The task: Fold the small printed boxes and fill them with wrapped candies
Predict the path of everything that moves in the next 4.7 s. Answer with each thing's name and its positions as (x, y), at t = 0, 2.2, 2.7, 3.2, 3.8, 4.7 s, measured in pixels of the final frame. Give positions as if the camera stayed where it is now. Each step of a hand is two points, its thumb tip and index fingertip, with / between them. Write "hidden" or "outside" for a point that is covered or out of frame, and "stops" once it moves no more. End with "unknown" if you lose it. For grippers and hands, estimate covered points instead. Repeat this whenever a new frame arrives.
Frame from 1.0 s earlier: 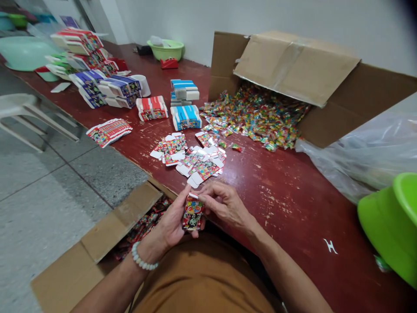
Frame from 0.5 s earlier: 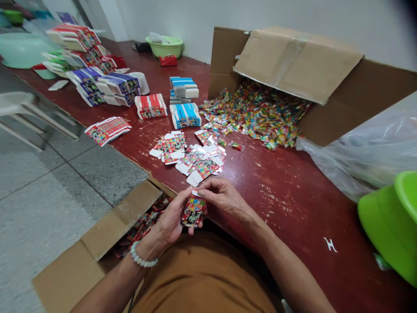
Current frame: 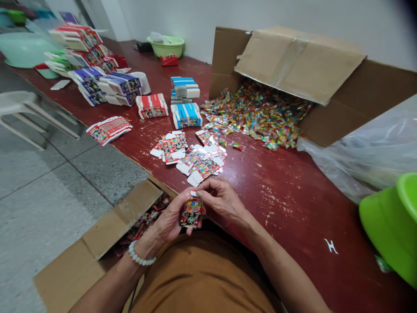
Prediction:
stack of flat red printed boxes: (109, 130) (142, 126) (140, 129) stops
small red printed box: (205, 169) (205, 169) (205, 168) (207, 169) (205, 199) (210, 201)
left hand: (194, 190)/(202, 192) (136, 120)/(123, 118) (203, 177)/(195, 167) (205, 172)/(195, 174) (220, 214)/(221, 212) (214, 188)/(212, 185)
right hand: (197, 193)/(196, 195) (251, 146)/(259, 137) (250, 150)/(254, 144) (231, 165)/(232, 157) (215, 196)/(212, 169) (222, 184)/(221, 188)

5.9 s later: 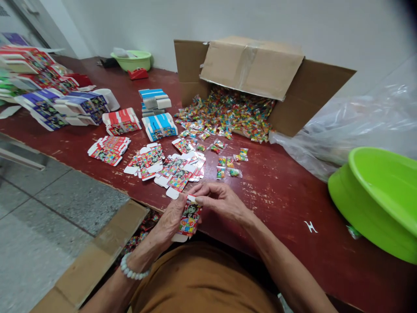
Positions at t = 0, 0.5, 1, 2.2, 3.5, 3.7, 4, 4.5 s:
small red printed box: (189, 218) (190, 219) (194, 227) (181, 226) (171, 233) (155, 225) hidden hidden
left hand: (186, 192)/(201, 203) (190, 193)/(201, 213) (199, 208)/(198, 201) (185, 231)/(186, 214) (173, 209)/(177, 207) (155, 222)/(156, 217) (168, 203)/(159, 189) (174, 189)/(162, 175)
right hand: (195, 199)/(196, 203) (196, 198)/(192, 199) (213, 183)/(208, 182) (179, 217)/(180, 222) (165, 234)/(169, 223) (175, 197)/(176, 188) (177, 185)/(187, 168) (186, 170)/(190, 163)

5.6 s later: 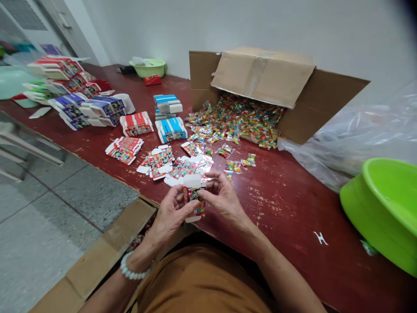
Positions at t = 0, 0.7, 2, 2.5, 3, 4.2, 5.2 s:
small red printed box: (194, 200) (191, 211) (190, 249) (174, 228) (186, 220) (186, 227) hidden
wrapped colorful candy: (229, 177) (229, 177) (226, 180) (196, 202) (193, 203) hidden hidden
left hand: (201, 202)/(194, 189) (193, 198)/(186, 187) (195, 229)/(198, 227) (179, 234)/(182, 223) (190, 204)/(196, 202) (181, 193)/(199, 193) (184, 185)/(177, 170)
right hand: (198, 193)/(204, 177) (194, 196)/(197, 191) (223, 183)/(222, 176) (200, 197)/(196, 195) (203, 189)/(195, 186) (190, 206)/(189, 210) (186, 175)/(191, 161)

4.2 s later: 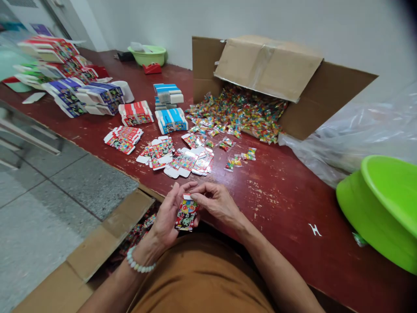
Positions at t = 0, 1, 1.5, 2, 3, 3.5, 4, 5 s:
small red printed box: (184, 162) (184, 162) (186, 162) (186, 188) (192, 196) (186, 199) (187, 197) (173, 207)
left hand: (182, 182)/(199, 183) (184, 176)/(177, 161) (186, 173)/(177, 160) (197, 193)/(200, 197) (194, 183)/(192, 180) (188, 185)/(190, 186) (187, 180)/(182, 172) (164, 178)/(189, 183)
right hand: (190, 195)/(189, 199) (186, 166)/(191, 153) (196, 152)/(198, 148) (194, 165)/(192, 163) (195, 176)/(196, 180) (190, 179)/(196, 171) unknown

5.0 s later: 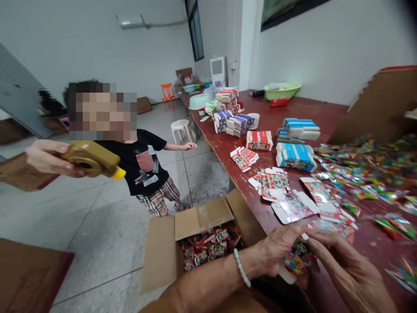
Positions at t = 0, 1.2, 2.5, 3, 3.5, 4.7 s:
small red printed box: (297, 258) (324, 275) (265, 276) (296, 255) (309, 266) (288, 252)
wrapped colorful candy: (404, 276) (404, 276) hidden (402, 275) (331, 259) hidden
left hand: (301, 221)/(323, 244) (321, 236)/(344, 253) (263, 285)/(274, 277) (316, 275)/(305, 253) (332, 296)/(324, 269) (284, 216)/(306, 237)
right hand: (309, 244)/(305, 238) (308, 287)/(327, 245) (369, 252)/(354, 238) (401, 262)/(402, 263) (336, 250)/(333, 255) (299, 237)/(294, 238)

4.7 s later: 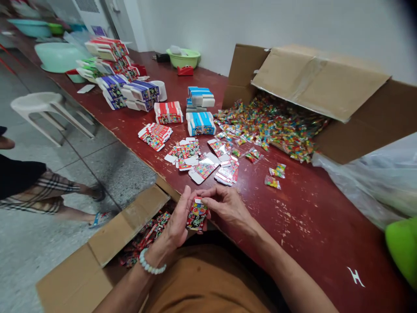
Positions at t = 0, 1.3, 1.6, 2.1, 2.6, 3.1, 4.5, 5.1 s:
small red printed box: (218, 148) (218, 148) (226, 148) (239, 201) (230, 205) (222, 199) (228, 198) (225, 208)
left hand: (191, 186)/(211, 193) (165, 215)/(159, 216) (178, 201)/(174, 196) (244, 214)/(243, 217) (245, 207)/(242, 214) (236, 221)/(232, 212) (232, 199)/(221, 184) (232, 191)/(223, 192)
right hand: (200, 199)/(200, 201) (222, 154)/(227, 152) (236, 148)/(234, 150) (241, 182)/(240, 184) (241, 173)/(236, 167) (225, 197)/(224, 192) (231, 189)/(231, 191) (233, 189)/(234, 191)

